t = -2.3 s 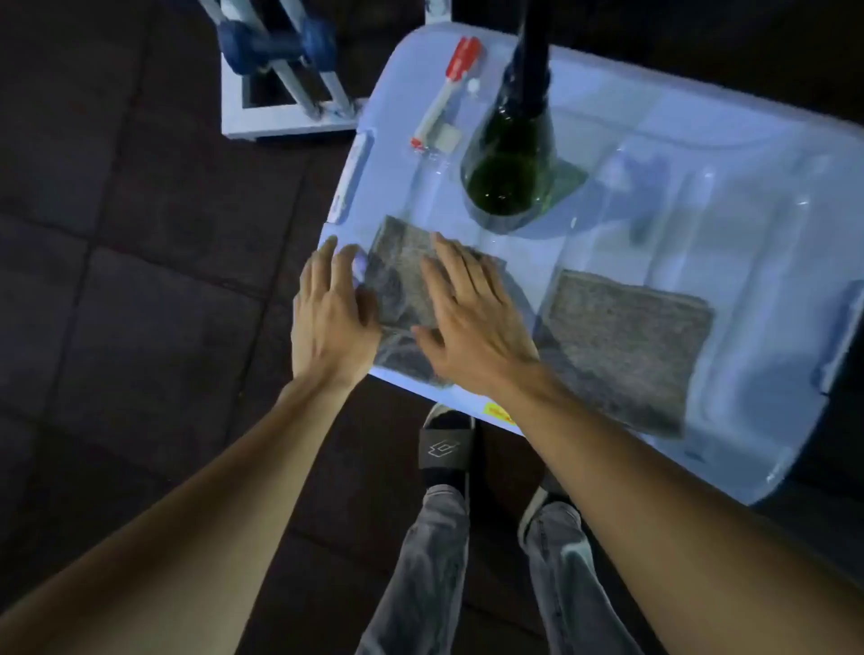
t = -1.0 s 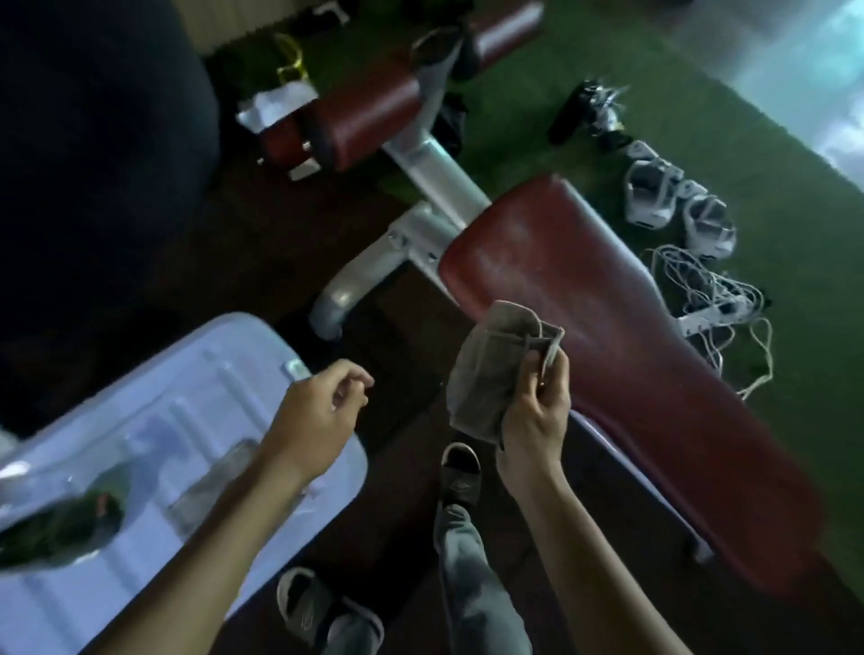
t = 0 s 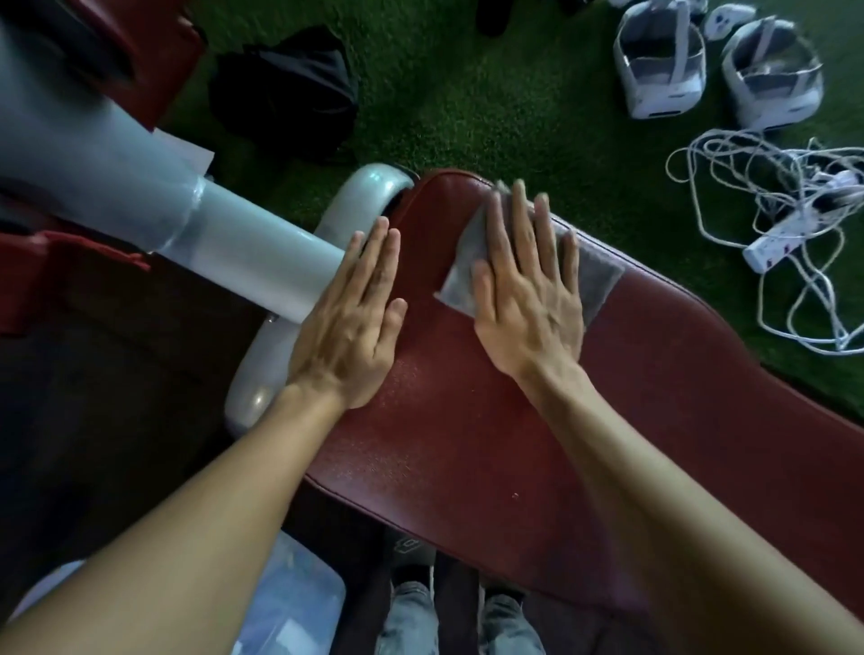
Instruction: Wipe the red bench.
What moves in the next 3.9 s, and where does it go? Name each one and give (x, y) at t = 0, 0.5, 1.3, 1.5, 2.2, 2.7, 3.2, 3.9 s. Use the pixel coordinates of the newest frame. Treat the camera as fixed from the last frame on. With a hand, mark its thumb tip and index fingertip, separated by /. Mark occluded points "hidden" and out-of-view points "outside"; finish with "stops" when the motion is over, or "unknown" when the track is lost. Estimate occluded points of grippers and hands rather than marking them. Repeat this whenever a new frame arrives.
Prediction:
grey folded rag: (527, 267) (590, 326) (606, 496) (614, 335) (694, 554) outside outside outside
left hand: (398, 301)/(388, 233) (394, 297)/(388, 231) (411, 319)/(408, 252) (435, 328)/(432, 258) (576, 379)/(585, 310) (700, 430)/(701, 366) outside outside
right hand: (491, 261)/(508, 197) (557, 300)/(597, 249) (567, 482)/(586, 420) (586, 310)/(627, 260) (656, 542)/(667, 482) outside outside outside

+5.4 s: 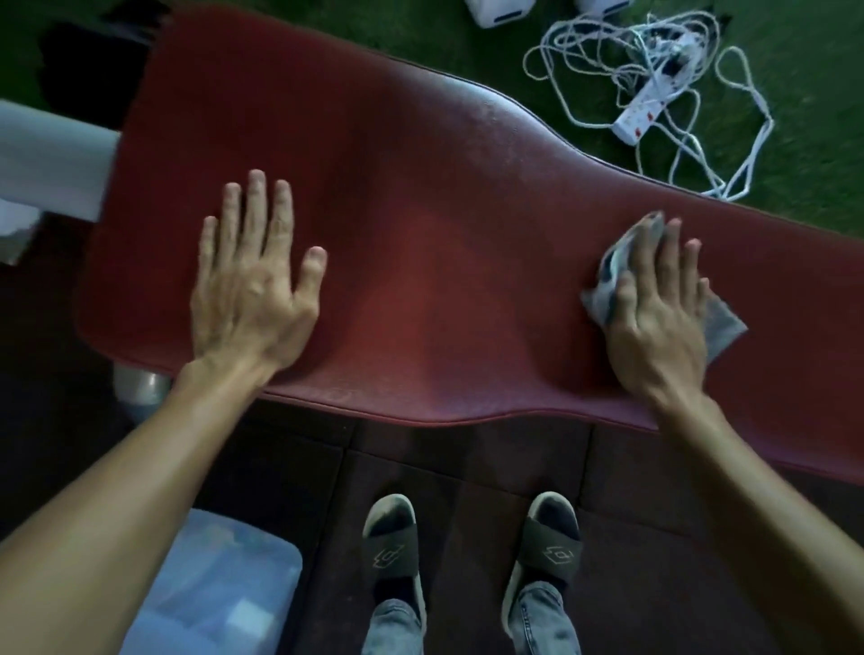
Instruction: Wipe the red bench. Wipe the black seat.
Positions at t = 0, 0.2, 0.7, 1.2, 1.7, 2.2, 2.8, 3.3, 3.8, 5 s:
grey folded rag: (659, 297) (435, 270) (453, 290) hidden hidden hidden outside outside outside outside
left hand: (312, 248)/(272, 179) (295, 248)/(266, 182) (274, 248)/(229, 185) unknown
right hand: (638, 277)/(662, 224) (405, 277)/(397, 211) (399, 324)/(400, 256) unknown

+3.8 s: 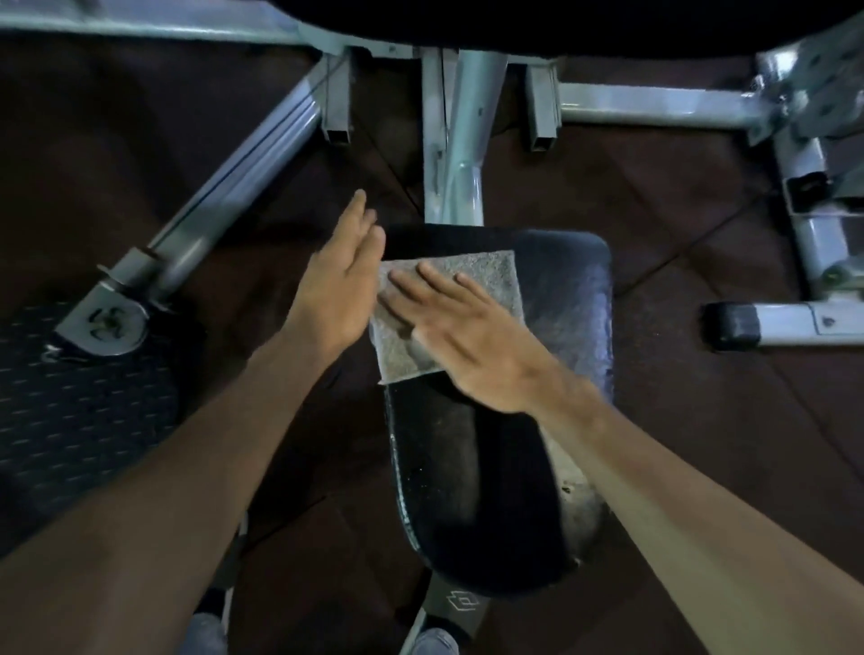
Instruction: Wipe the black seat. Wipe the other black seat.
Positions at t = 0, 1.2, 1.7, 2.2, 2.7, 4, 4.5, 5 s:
grey folded rag: (445, 311) (497, 400) (501, 429) (450, 369) (529, 408) (522, 392) outside hidden
left hand: (372, 226)/(360, 192) (550, 376)/(505, 329) (559, 393)/(515, 345) (497, 334)/(439, 298) (419, 422)/(366, 389) (416, 428)/(360, 394) outside unknown
right hand: (421, 325)/(394, 280) (542, 291)/(522, 238) (542, 294)/(525, 240) (549, 289)/(526, 246) (479, 395)/(523, 316) (467, 416)/(453, 338) outside unknown

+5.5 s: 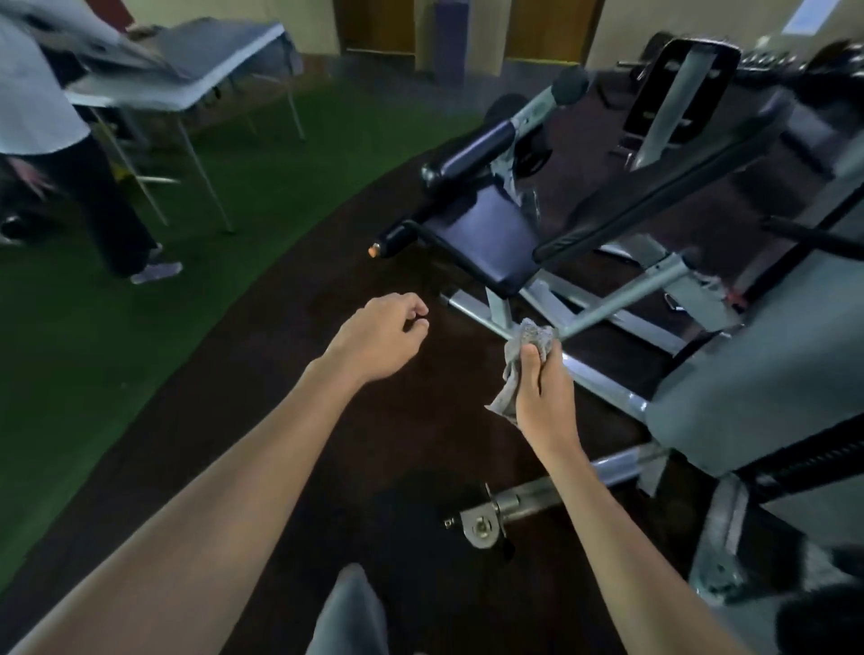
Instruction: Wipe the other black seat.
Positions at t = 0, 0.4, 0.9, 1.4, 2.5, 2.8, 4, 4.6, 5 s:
grey folded rag: (521, 365) (499, 219) (511, 191) (494, 212) (482, 205) (488, 204) (468, 232) (481, 228) (465, 234)
left hand: (427, 322)/(429, 313) (437, 188)/(439, 189) (482, 197)/(481, 198) (507, 219)/(506, 206) (495, 207)/(485, 194) (472, 206)/(470, 198) (434, 219)/(424, 211) (425, 221)/(413, 212) (428, 220)/(415, 211)
right hand: (528, 346)/(515, 349) (506, 208)/(499, 212) (511, 181)/(518, 184) (519, 212)/(523, 208) (501, 197)/(495, 191) (478, 201)/(488, 190) (463, 240)/(453, 223) (475, 237)/(466, 219) (455, 240)/(455, 222)

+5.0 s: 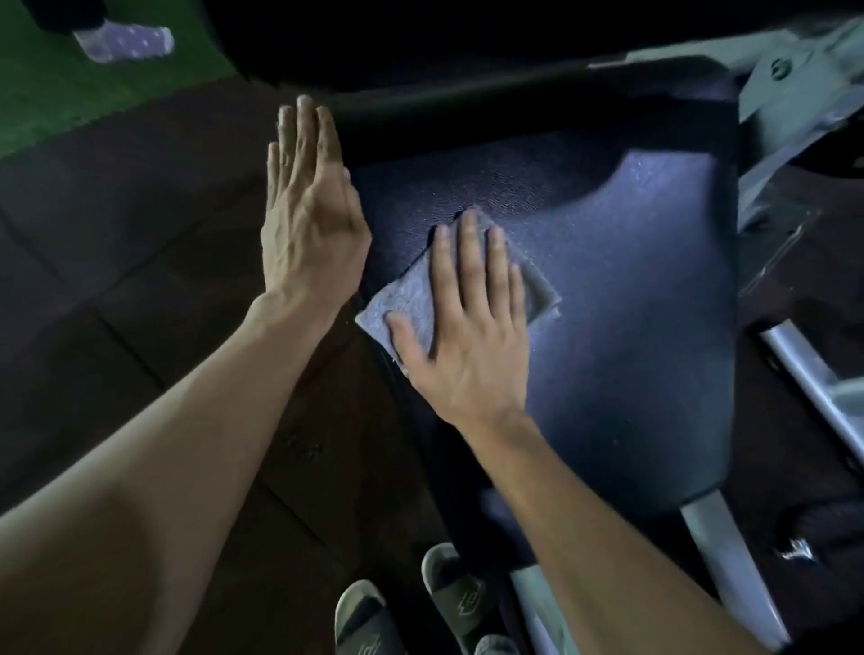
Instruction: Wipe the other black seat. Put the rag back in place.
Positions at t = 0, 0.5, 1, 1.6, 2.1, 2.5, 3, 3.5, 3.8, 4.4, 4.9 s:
grey folded rag: (456, 294) (579, 314) (619, 335) (606, 373) (638, 366) (693, 295) (613, 230) (590, 252) (536, 427) (208, 308) hidden
left hand: (332, 167)/(308, 100) (492, 184)/(527, 126) (600, 212)/(632, 152) (592, 239)/(631, 181) (593, 240)/(631, 183) (593, 242)/(631, 183) (498, 190)/(505, 107) (473, 202)/(473, 123) (472, 207)/(472, 129) (93, 206)/(170, 149) unknown
right hand: (398, 302)/(452, 229) (556, 258)/(630, 272) (620, 281)/(681, 314) (608, 327)/(667, 355) (631, 325)/(689, 340) (697, 255)/(751, 265) (584, 195)/(647, 181) (561, 214)/(621, 198) (527, 389)/(579, 370) (224, 267)/(230, 237) unknown

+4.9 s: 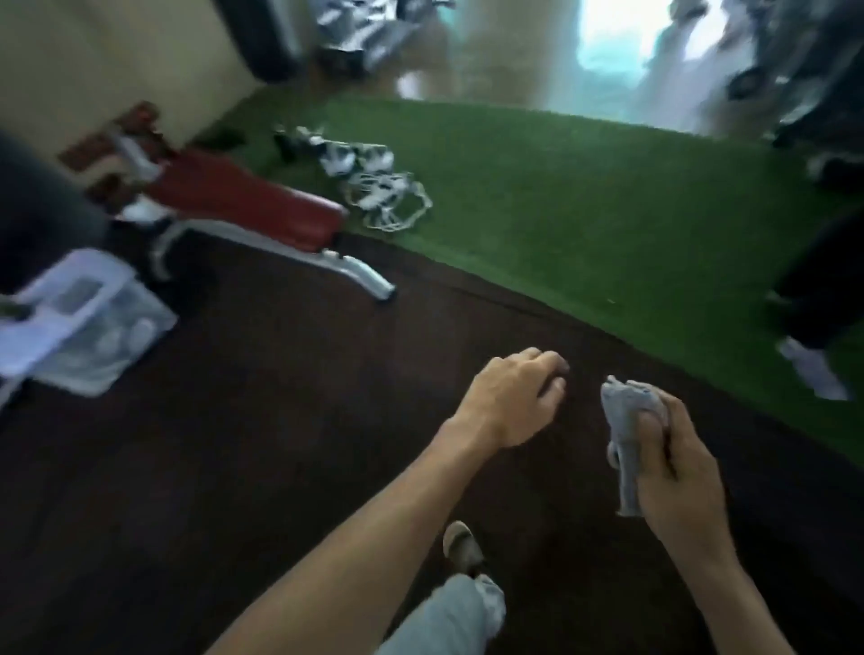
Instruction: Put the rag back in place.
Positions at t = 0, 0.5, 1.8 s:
grey folded rag: (628, 432) (156, 255) outside
left hand: (558, 379)/(562, 368) (109, 272)/(120, 271) outside
right hand: (641, 411)/(621, 391) (148, 239)/(137, 240) outside

